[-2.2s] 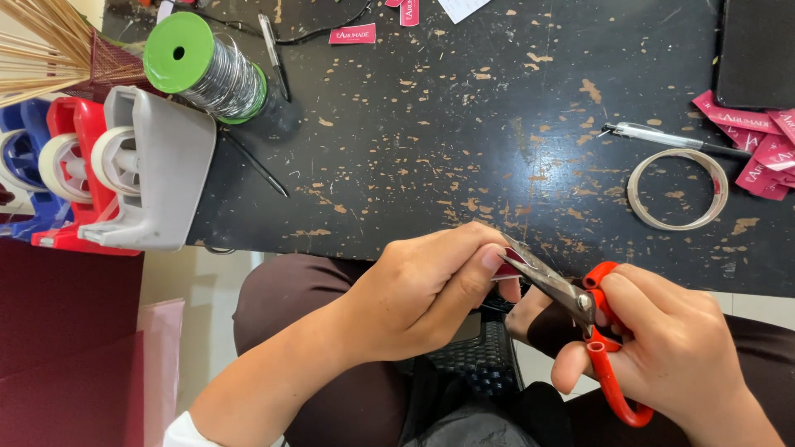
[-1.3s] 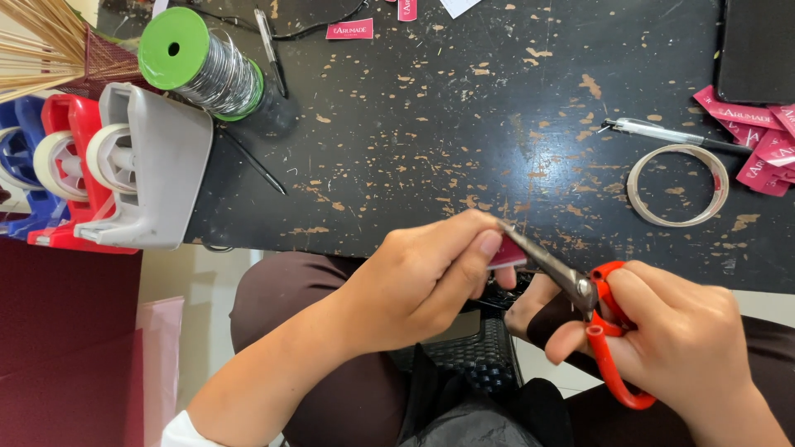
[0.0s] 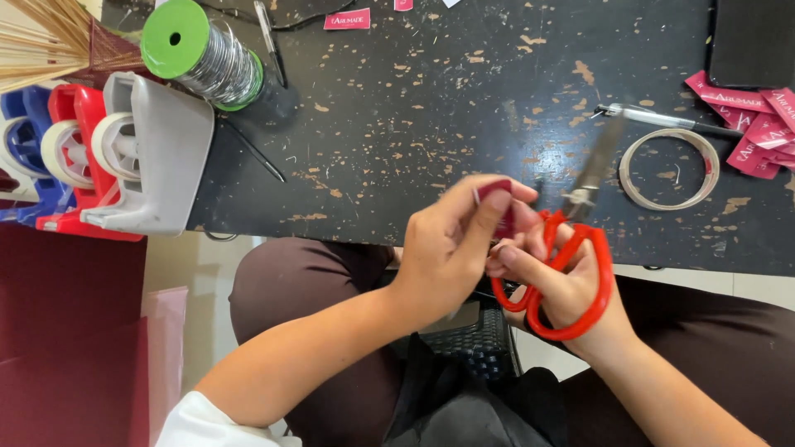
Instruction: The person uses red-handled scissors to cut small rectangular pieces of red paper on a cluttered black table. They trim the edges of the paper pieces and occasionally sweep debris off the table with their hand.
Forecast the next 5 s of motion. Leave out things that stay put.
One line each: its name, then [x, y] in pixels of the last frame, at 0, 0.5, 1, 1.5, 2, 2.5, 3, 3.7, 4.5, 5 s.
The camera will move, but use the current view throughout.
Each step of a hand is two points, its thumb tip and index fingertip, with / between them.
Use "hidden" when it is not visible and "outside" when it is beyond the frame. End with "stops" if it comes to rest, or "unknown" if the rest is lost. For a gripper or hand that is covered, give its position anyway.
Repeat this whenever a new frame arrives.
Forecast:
red-handled scissors: [578, 202] [568, 251] [561, 263] [565, 268] [566, 270] [566, 274] [567, 272] [558, 270] [600, 180] [559, 183]
red paper label with white lettering: [497, 209] [470, 211] [470, 221] [473, 224] [476, 230] [486, 227] [488, 227] [491, 231] [475, 213] [432, 169]
left hand: [499, 197]/[529, 195] [491, 207]/[502, 204] [491, 224]/[500, 210] [488, 228]/[496, 214] [487, 235]/[497, 218] [474, 222]/[495, 233] [472, 223]/[491, 230] [481, 223]/[483, 249] [497, 222]/[467, 189] [440, 194]/[442, 175]
right hand: [506, 249]/[537, 266] [573, 317]/[600, 291] [530, 331]/[600, 291] [529, 339]/[603, 293] [533, 341]/[605, 296] [529, 328]/[613, 305] [525, 321]/[615, 304] [532, 319]/[603, 300] [510, 223]/[547, 258] [507, 208]/[476, 221]

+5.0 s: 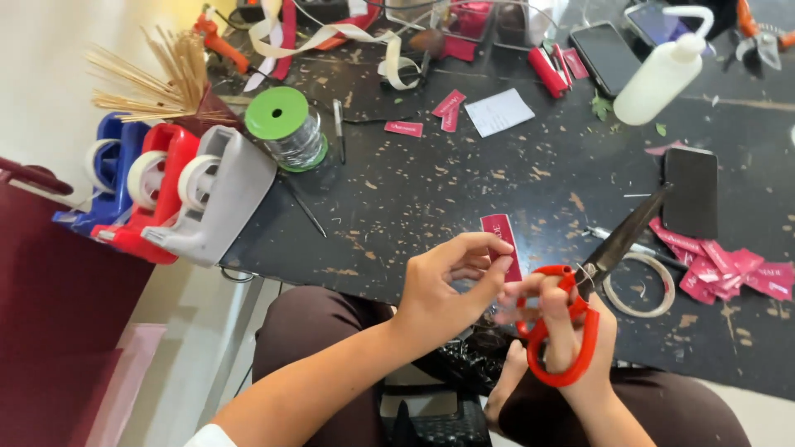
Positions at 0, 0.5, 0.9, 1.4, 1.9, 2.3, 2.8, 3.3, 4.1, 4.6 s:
red-handled scissors: [586, 273] [535, 307] [530, 310] [534, 310] [533, 312] [531, 310] [525, 307] [527, 303] [522, 304] [541, 282]
red paper label with white lettering: [502, 247] [485, 226] [492, 236] [494, 239] [491, 239] [491, 236] [491, 239] [503, 253] [500, 252] [492, 244]
left hand: [505, 266]/[508, 253] [502, 256]/[493, 226] [505, 268]/[497, 238] [504, 270]/[497, 241] [506, 271]/[494, 243] [508, 269]/[495, 239] [493, 244]/[490, 231] [503, 260]/[498, 237] [501, 258]/[495, 233] [494, 243]/[493, 218]
right hand: [552, 283]/[514, 294] [518, 320]/[547, 334] [501, 340]/[551, 340] [498, 340]/[560, 341] [506, 348]/[566, 345] [520, 347]/[557, 351] [544, 325]/[532, 343] [527, 319]/[528, 338] [517, 320]/[520, 350] [513, 297]/[505, 307]

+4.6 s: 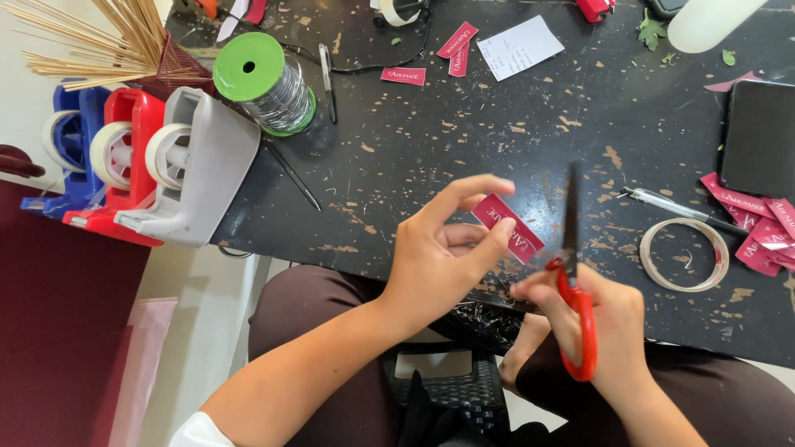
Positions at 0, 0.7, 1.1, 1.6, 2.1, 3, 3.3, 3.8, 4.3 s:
red-handled scissors: [568, 263] [627, 245] [556, 288] [559, 294] [559, 294] [561, 294] [562, 293] [567, 291] [551, 295]
red paper label with white lettering: [507, 227] [526, 227] [506, 211] [515, 224] [515, 225] [514, 225] [513, 225] [522, 223] [502, 236]
left hand: [509, 226]/[509, 193] [537, 260]/[533, 242] [530, 251]/[508, 227] [537, 267]/[526, 231] [537, 267]/[525, 232] [538, 268]/[526, 234] [538, 268]/[526, 234] [542, 269]/[528, 223] [506, 232]/[481, 264]
right hand: [533, 282]/[523, 292] [601, 282]/[576, 293] [554, 326]/[572, 316] [525, 335]/[575, 321] [533, 331]/[572, 318] [530, 331]/[575, 322] [531, 319]/[588, 329] [555, 315]/[597, 335] [539, 318]/[586, 338]

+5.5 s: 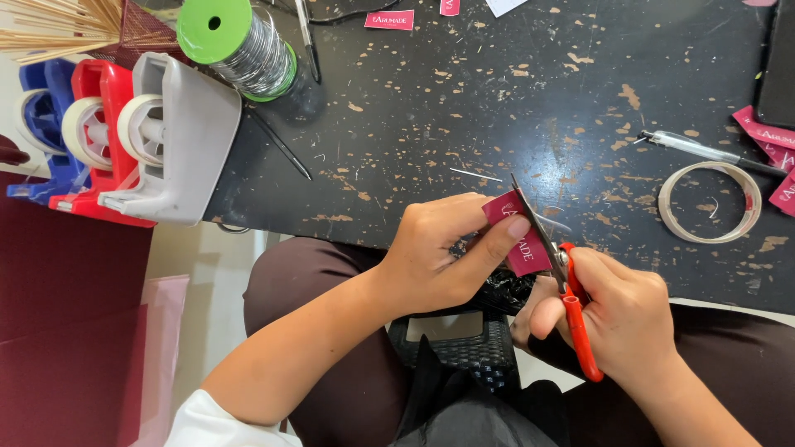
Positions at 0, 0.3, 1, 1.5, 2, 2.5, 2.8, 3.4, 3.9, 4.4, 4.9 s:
red-handled scissors: [560, 263] [558, 262] [529, 233] [527, 187] [523, 162] [523, 162] [523, 162] [523, 162] [535, 164] [551, 159] [517, 162]
red paper label with white lettering: [517, 233] [517, 230] [681, 162] outside stops
left hand: [516, 223]/[498, 253] [515, 221]/[497, 253] [726, 175]/[709, 140] [716, 149]/outside [463, 318]/[483, 334] [476, 303]/[506, 303] [471, 295]/[504, 272] [518, 358]/[537, 327] [586, 158]/[597, 134] outside outside
right hand: [534, 290]/[588, 301] [530, 307]/[589, 305] [526, 239]/[555, 245] [552, 234]/[549, 233] [498, 273]/[481, 210] [403, 335]/[418, 337] [417, 354]/[407, 346] [489, 283]/[472, 268] [558, 206]/[578, 185] [565, 193]/[561, 195] [535, 200]/[559, 197]

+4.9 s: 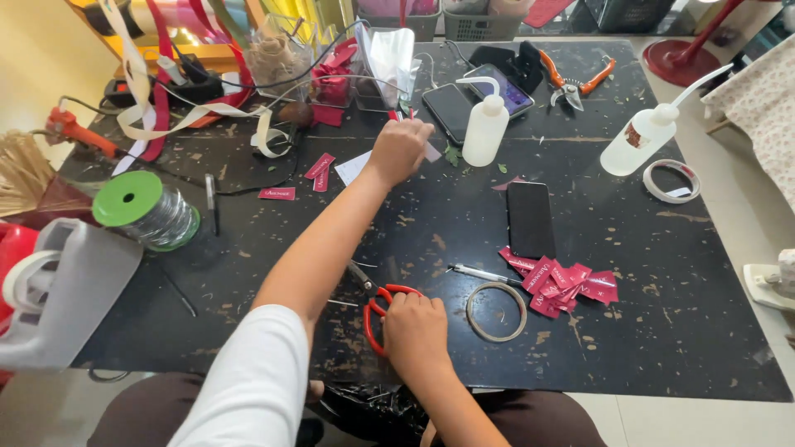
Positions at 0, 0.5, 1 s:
red-handled scissors: [371, 291] [388, 317] [439, 337]
red paper label with white back: [429, 150] [291, 311] [306, 301]
left hand: [419, 145]/[429, 132] [302, 289]/[299, 297] [310, 299]/[324, 307]
right hand: [385, 320]/[400, 315] [397, 373]/[410, 348] [490, 387]/[416, 367]

